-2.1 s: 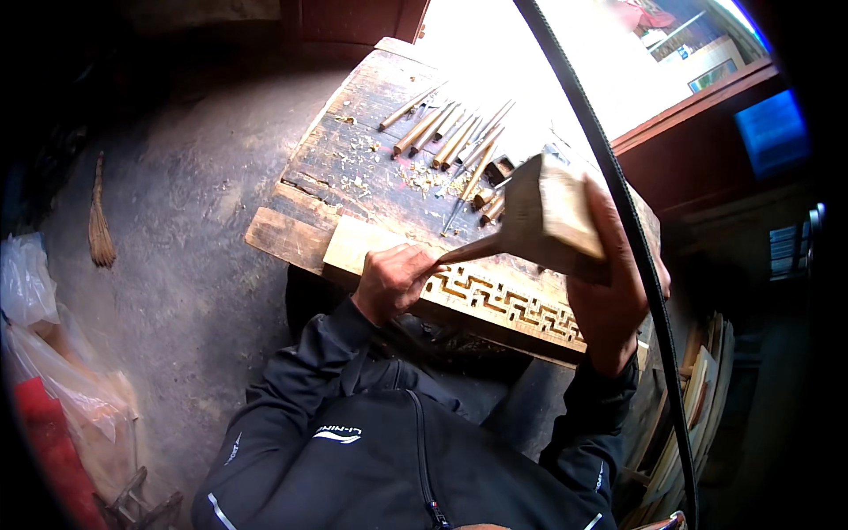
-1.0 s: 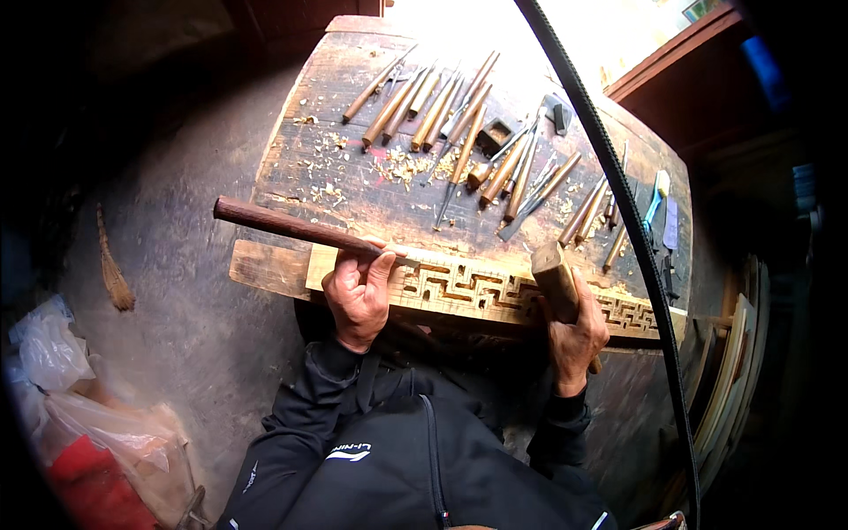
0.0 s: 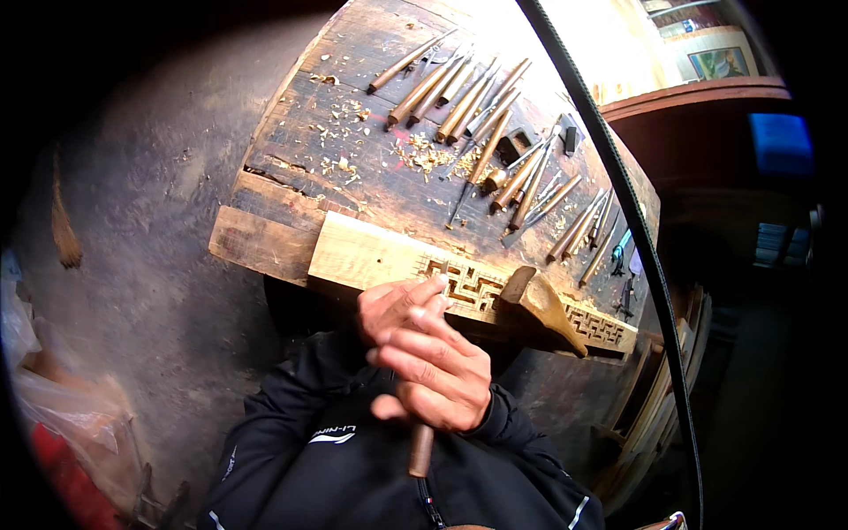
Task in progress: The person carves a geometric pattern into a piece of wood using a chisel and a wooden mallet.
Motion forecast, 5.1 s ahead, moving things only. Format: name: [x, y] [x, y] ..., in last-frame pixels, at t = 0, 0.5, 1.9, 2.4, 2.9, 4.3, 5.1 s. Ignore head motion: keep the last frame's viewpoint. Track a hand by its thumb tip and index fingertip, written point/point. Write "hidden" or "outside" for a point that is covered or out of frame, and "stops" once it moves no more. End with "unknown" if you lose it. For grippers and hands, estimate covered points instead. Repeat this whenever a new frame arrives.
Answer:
chisel with dark wooden handle: [429, 384] [448, 379] [451, 366] [449, 365] [455, 364] [506, 313] [506, 314]
left hand: [436, 312]/[440, 297] [440, 322]/[441, 304] [444, 319]/[438, 304] [444, 320]/[438, 305] [438, 314]/[438, 297] [441, 329]/[458, 293] [437, 322]/[455, 286]
right hand: [376, 412]/[419, 385] [416, 474]/[429, 416] [420, 435]/[438, 409] [411, 440]/[438, 410] [428, 418]/[444, 398] [503, 297]/[503, 331] [515, 302]/[503, 330]

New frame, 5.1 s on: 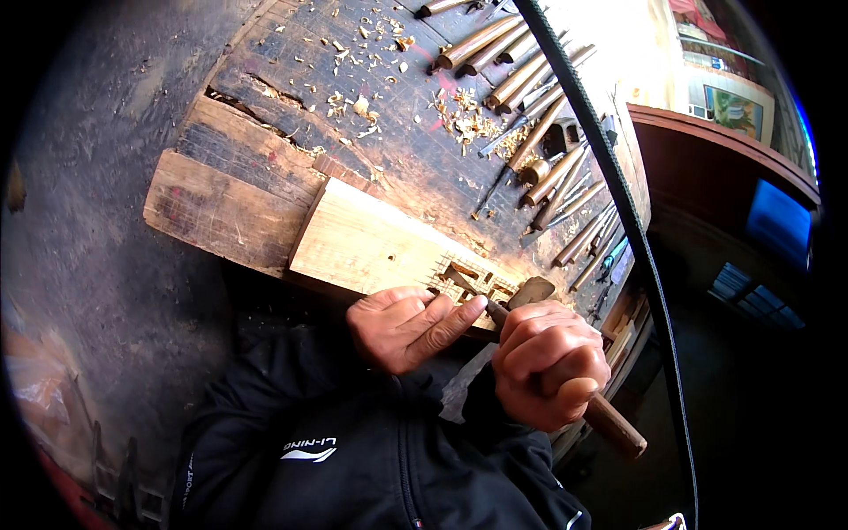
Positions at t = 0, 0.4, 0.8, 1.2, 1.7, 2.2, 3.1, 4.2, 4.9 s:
chisel with dark wooden handle: [546, 360] [546, 372] [546, 367] [526, 378] [541, 388] [536, 378] [622, 368] [607, 347] [604, 347]
left hand: [438, 325]/[478, 298] [440, 328]/[478, 305] [438, 327]/[468, 302] [436, 321]/[469, 296] [455, 321]/[486, 305] [449, 317]/[484, 301] [447, 281]/[457, 238] [460, 279]/[460, 236] [448, 267]/[454, 231]
right hand: [598, 392]/[548, 386] [588, 426]/[549, 405] [578, 396]/[546, 393] [560, 425]/[524, 401] [595, 454]/[542, 416] [587, 446]/[536, 406] [661, 413]/[600, 351] [652, 396]/[563, 324] [647, 416]/[547, 324]

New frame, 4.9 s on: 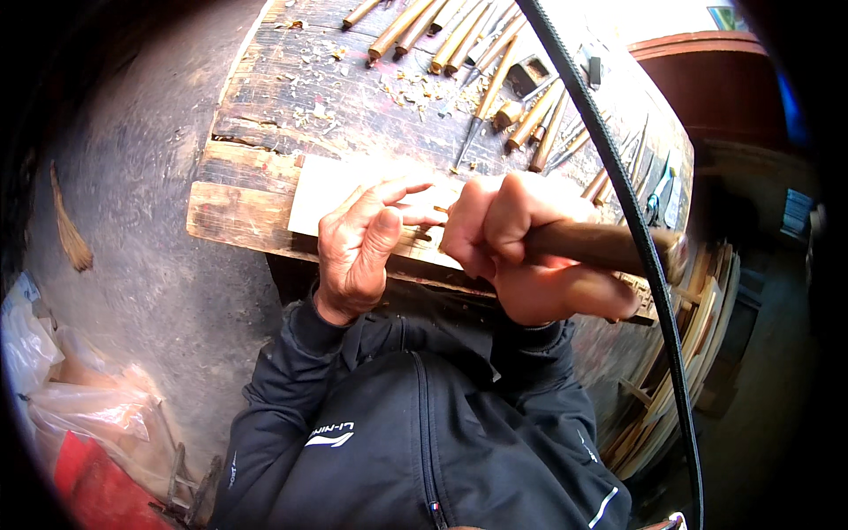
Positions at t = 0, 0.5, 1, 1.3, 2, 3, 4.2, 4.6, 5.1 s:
chisel with dark wooden handle: [563, 238] [496, 258] [577, 260] [567, 246] [555, 232] [520, 277] [546, 286] [531, 274] [514, 290]
left hand: [394, 205]/[418, 183] [402, 200]/[423, 182] [401, 217]/[418, 173] [410, 221]/[422, 171] [411, 219]/[422, 175] [413, 204]/[421, 173] [494, 284]/[479, 225] [490, 278]/[475, 224] [479, 274]/[479, 229]
right hand: [647, 322]/[508, 238] [537, 295]/[472, 251] [678, 360]/[566, 270] [676, 338]/[544, 253] [671, 317]/[532, 244] [555, 364]/[486, 266] [619, 371]/[551, 335] [585, 344]/[521, 316] [505, 318]/[504, 317]

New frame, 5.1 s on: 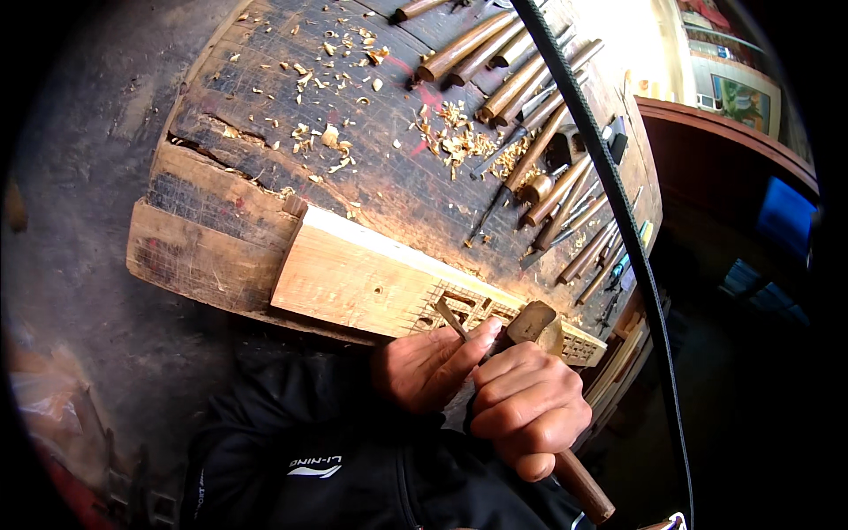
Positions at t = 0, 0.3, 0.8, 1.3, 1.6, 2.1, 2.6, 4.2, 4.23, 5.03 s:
chisel with dark wooden handle: [523, 408] [533, 400] [560, 397] [554, 393] [553, 396] [540, 404] [506, 420] [547, 406] [546, 406] [553, 415]
left hand: [472, 357]/[487, 322] [475, 366]/[495, 334] [474, 363]/[498, 343] [472, 359]/[492, 335] [474, 359]/[491, 330] [471, 361]/[487, 327] [478, 378]/[496, 348] [467, 366]/[490, 344] [467, 367]/[490, 345] [474, 364]/[502, 342]
right hand: [545, 477]/[514, 435] [598, 473]/[532, 435] [635, 461]/[575, 433] [629, 462]/[562, 424] [614, 461]/[554, 418] [576, 465]/[522, 420] [553, 511]/[512, 450] [614, 467]/[550, 428] [609, 473]/[547, 430] [604, 525]/[556, 459]

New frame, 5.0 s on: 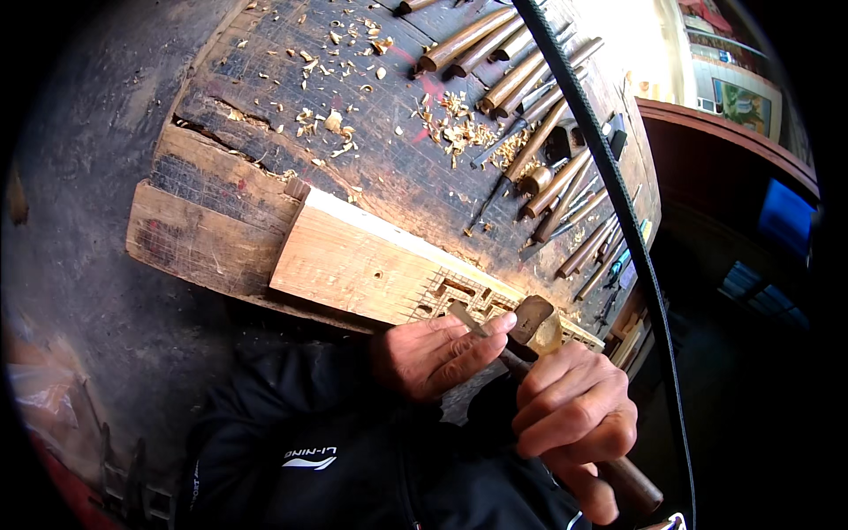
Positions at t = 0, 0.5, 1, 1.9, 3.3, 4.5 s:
chisel with dark wooden handle: [553, 403] [549, 383] [550, 380] [543, 387] [555, 376] [536, 450]
left hand: [471, 354]/[499, 330] [468, 342]/[493, 313] [466, 344]/[491, 311] [476, 349]/[482, 308] [467, 335]/[485, 306] [440, 316]/[449, 297]
right hand: [607, 515]/[556, 447] [619, 504]/[553, 434] [627, 494]/[559, 423] [593, 486]/[538, 423] [632, 408]/[553, 385] [544, 515]/[516, 463]

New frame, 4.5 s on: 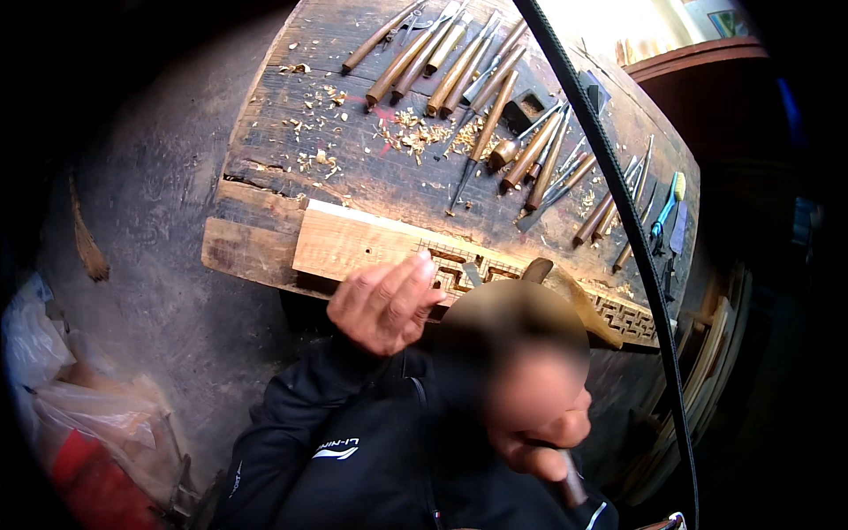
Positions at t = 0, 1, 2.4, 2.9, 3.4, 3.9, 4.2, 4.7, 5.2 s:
chisel with dark wooden handle: [533, 404] [478, 371] [518, 316] [504, 355] [500, 353] [499, 346] [480, 346] [509, 394] [537, 397]
left hand: [437, 286]/[427, 260] [419, 306]/[434, 280] [431, 291]/[437, 260] [427, 299]/[439, 281] [427, 301]/[438, 280] [430, 297]/[431, 269] [410, 297]/[417, 274] [374, 272]/[401, 250] [372, 275]/[394, 264]
right hand: [544, 490]/[515, 424] [490, 486]/[467, 413] [559, 322]/[512, 338] [523, 419]/[503, 391] [527, 416]/[505, 395] [478, 354]/[470, 355] [423, 357]/[438, 347] [534, 482]/[503, 423] [547, 485]/[529, 396]

